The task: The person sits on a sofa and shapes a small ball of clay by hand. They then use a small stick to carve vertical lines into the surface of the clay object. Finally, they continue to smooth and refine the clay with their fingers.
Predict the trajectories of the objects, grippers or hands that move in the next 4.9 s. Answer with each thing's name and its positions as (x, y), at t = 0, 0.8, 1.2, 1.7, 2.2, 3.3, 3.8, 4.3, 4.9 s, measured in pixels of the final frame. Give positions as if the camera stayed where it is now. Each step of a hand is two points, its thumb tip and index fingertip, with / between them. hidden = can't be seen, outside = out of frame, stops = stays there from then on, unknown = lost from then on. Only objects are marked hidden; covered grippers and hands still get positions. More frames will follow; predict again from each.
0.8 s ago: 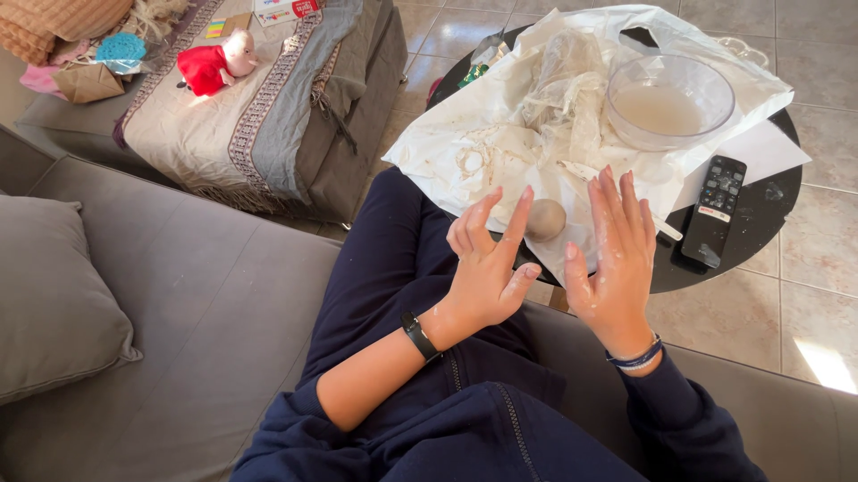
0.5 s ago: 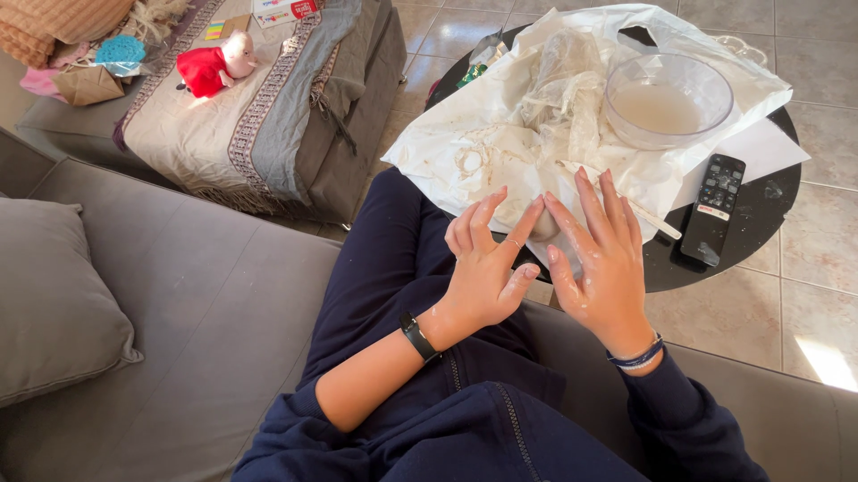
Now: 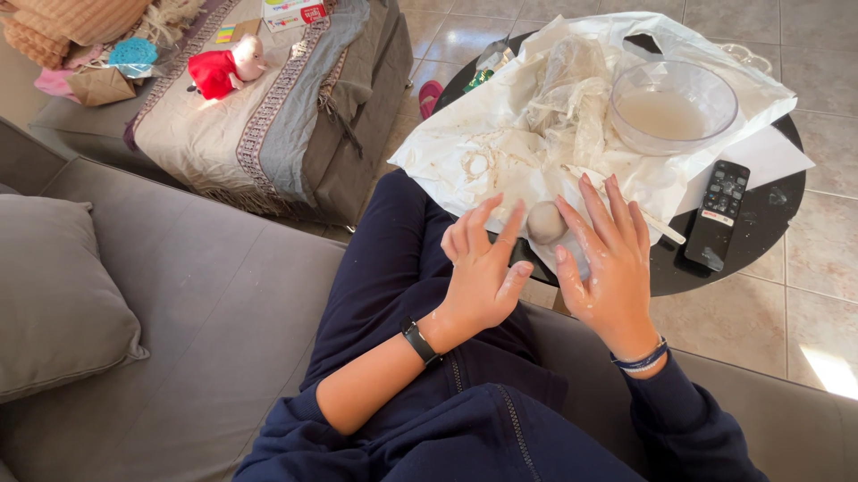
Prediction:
left hand: (531, 264)/(519, 207) (537, 280)/(541, 232) (534, 297)/(528, 232) (525, 274)/(519, 214) (537, 260)/(533, 200) (540, 268)/(532, 207) (524, 253)/(519, 204) (519, 233)/(548, 208) (527, 251)/(548, 208)
right hand: (559, 248)/(558, 201) (566, 247)/(565, 201) (545, 254)/(544, 210) (543, 253)/(531, 220) (572, 237)/(564, 201) (557, 248)/(548, 197) (569, 243)/(557, 200) (556, 259)/(542, 219) (565, 252)/(559, 202)

